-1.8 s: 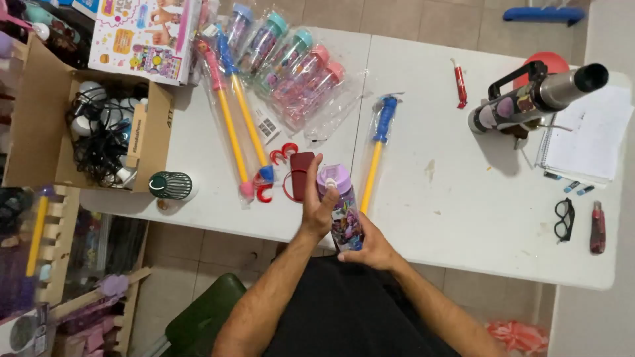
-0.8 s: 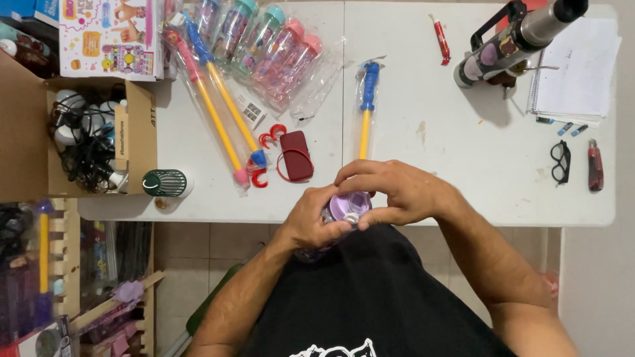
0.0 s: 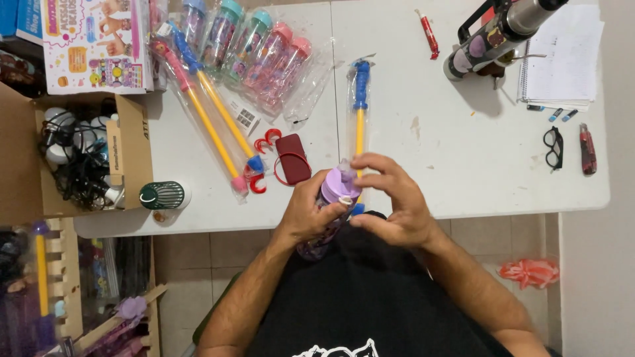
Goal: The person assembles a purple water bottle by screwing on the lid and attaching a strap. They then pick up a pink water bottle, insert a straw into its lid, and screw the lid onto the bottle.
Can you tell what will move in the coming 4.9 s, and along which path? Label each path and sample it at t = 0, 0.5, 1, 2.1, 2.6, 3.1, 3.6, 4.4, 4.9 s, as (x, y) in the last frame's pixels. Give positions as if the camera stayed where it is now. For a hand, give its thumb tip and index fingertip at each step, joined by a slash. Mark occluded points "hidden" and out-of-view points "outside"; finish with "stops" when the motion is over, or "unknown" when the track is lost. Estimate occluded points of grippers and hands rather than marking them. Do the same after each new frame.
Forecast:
clear purple printed water bottle: (321, 228) (331, 217) (330, 217) (333, 223) (339, 194) (334, 191) (363, 212) (448, 191) (444, 167)
purple flip-top lid: (341, 185) (344, 209) (340, 167) (360, 182) (367, 178) (357, 177) (446, 186) (459, 171) (472, 169)
left hand: (349, 205)/(344, 175) (359, 249)/(352, 191) (358, 194)/(349, 160) (341, 246)/(361, 207) (341, 225)/(339, 173) (332, 223)/(333, 170) (365, 234)/(380, 203) (446, 206)/(458, 170) (456, 181)/(431, 160)
right hand: (348, 221)/(353, 182) (365, 173)/(358, 144) (343, 212)/(344, 155) (346, 192)/(342, 165) (367, 203)/(368, 129) (354, 199)/(358, 150) (447, 197)/(434, 188) (447, 183)/(455, 166) (459, 148)/(432, 153)

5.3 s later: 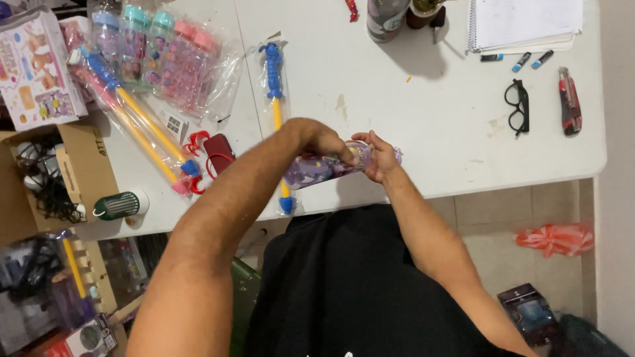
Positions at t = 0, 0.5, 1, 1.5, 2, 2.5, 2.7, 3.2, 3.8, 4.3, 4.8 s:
clear purple printed water bottle: (327, 165) (294, 168) (319, 172) (329, 137) (311, 133) (297, 140) (298, 146) (300, 144) (306, 148) stops
translucent white straw: hidden (367, 134) (358, 45) stops
left hand: (356, 167)/(335, 162) (315, 173)/(293, 163) (332, 145)/(337, 164) (281, 122)/(317, 120) (323, 144)/(289, 97) (273, 147)/(249, 125) (275, 155)/(254, 132) (275, 157)/(264, 148) (285, 173)/(260, 139) (278, 161)/(268, 142) (261, 146)/(270, 149)
right hand: (370, 130)/(354, 136) (394, 125)/(406, 117) (355, 155)/(366, 124) (363, 128)/(358, 130) (350, 120)/(335, 123) (345, 141)/(337, 140) (340, 147)/(340, 147) (354, 137)/(343, 129) (352, 157)/(349, 149) (365, 145)/(365, 139) (355, 144)/(354, 126)

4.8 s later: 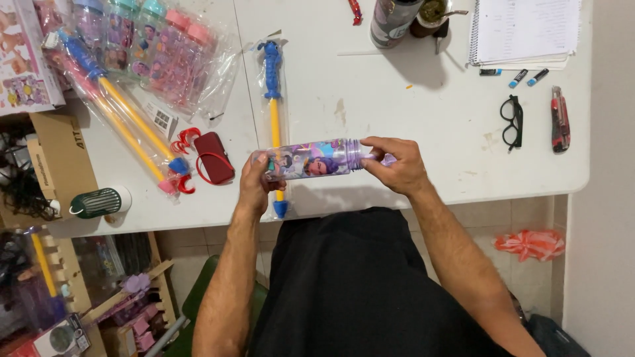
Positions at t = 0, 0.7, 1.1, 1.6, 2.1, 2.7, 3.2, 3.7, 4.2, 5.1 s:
clear purple printed water bottle: (313, 160) (315, 166) (301, 159) (305, 164) (318, 184) (316, 187) (337, 184) (334, 179) (338, 181) (291, 238)
purple strap with ring: (370, 156) (376, 166) (388, 144) (398, 133) (397, 135) (387, 126) (383, 144) (349, 147) (371, 149) (294, 173)
left hand: (264, 156)/(272, 158) (272, 159)/(277, 156) (254, 158)/(260, 155) (293, 197)/(304, 187) (324, 223)/(325, 191) (323, 227)/(320, 187) (329, 221)/(331, 180) (324, 220)/(323, 176) (326, 222)/(326, 177) (279, 192)/(293, 171)
right hand: (362, 160)/(362, 142) (361, 161)/(366, 168) (399, 137)/(395, 142) (412, 140)/(424, 135) (392, 153)/(400, 143) (394, 137)/(397, 136) (387, 146)/(377, 128) (363, 164)/(352, 142) (371, 164)/(354, 137) (303, 209)/(304, 171)

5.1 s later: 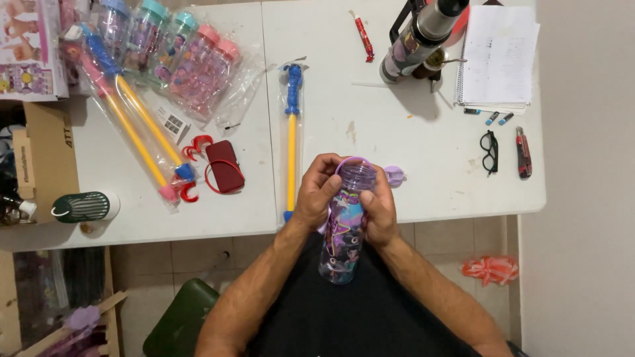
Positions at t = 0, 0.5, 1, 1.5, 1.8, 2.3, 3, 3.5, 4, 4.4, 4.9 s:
clear purple printed water bottle: (345, 223) (325, 231) (317, 228) (317, 232) (315, 233) (317, 237) (325, 237) (333, 224) stops
purple strap with ring: (350, 163) (331, 184) (322, 184) (324, 183) (322, 184) (330, 190) (350, 202) (364, 201) (361, 207) stops
left hand: (339, 178)/(346, 162) (322, 204)/(321, 178) (316, 208)/(312, 181) (320, 204)/(314, 176) (322, 211)/(312, 179) (329, 217)/(321, 183) (330, 204)/(351, 179) (347, 247)/(353, 191) (350, 241)/(351, 185) (350, 244)/(352, 182) (349, 246)/(351, 177)
right hand: (364, 192)/(357, 163) (330, 218)/(349, 183) (319, 220)/(340, 182) (322, 211)/(341, 182) (324, 212)/(338, 183) (328, 217)/(339, 190) (350, 227)/(349, 195) (360, 220)/(358, 180) (355, 227)/(351, 185) stops

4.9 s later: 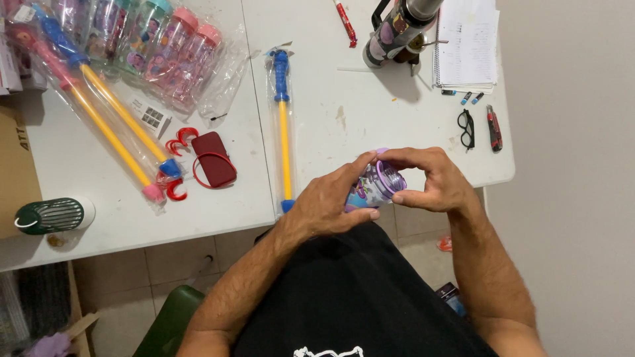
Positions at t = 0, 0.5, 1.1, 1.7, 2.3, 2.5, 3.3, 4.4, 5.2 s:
clear purple printed water bottle: (362, 193) (348, 210) (337, 221) (327, 226) (326, 225) (327, 226) (326, 226) (333, 220) (343, 215)
purple strap with ring: (387, 178) (384, 174) (354, 169) (354, 189) (354, 191) (357, 193) (350, 187) (345, 173) (358, 179)
left hand: (378, 218)/(375, 150) (375, 208)/(360, 151) (354, 190)/(332, 162) (341, 188)/(327, 173) (353, 184)/(337, 171) (354, 187)/(336, 173) (339, 196)/(312, 174) (357, 208)/(332, 147) (354, 218)/(334, 161)
right hand: (388, 195)/(376, 155) (389, 169)/(367, 145) (362, 175)/(362, 166) (351, 175)/(349, 170) (351, 175)/(348, 172) (352, 177)/(352, 176) (346, 191)/(351, 180) (348, 184)/(357, 174) (366, 193)/(363, 155)

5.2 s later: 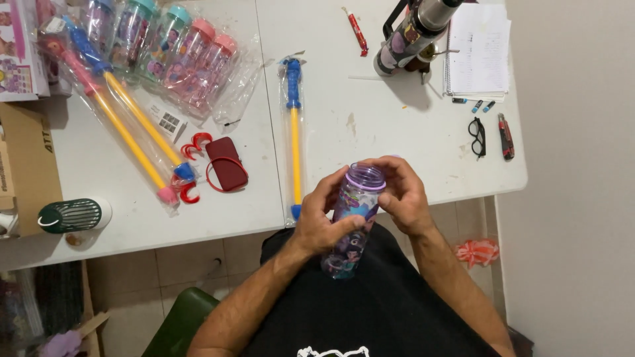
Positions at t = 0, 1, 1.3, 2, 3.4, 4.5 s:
clear purple printed water bottle: (353, 220) (348, 221) (348, 222) (345, 224) (379, 192) (412, 194)
purple strap with ring: (368, 185) (381, 189) (381, 192) (384, 202) (373, 188) (379, 197)
left hand: (364, 223)/(345, 167) (353, 204)/(342, 159) (354, 208)/(342, 163) (335, 201)/(366, 174) (370, 213)/(371, 160) (372, 224)/(377, 166)
right hand: (376, 199)/(374, 161) (381, 185)/(380, 193) (378, 191)/(379, 198) (382, 197)/(381, 197) (348, 218)/(376, 161) (366, 213)/(388, 168)

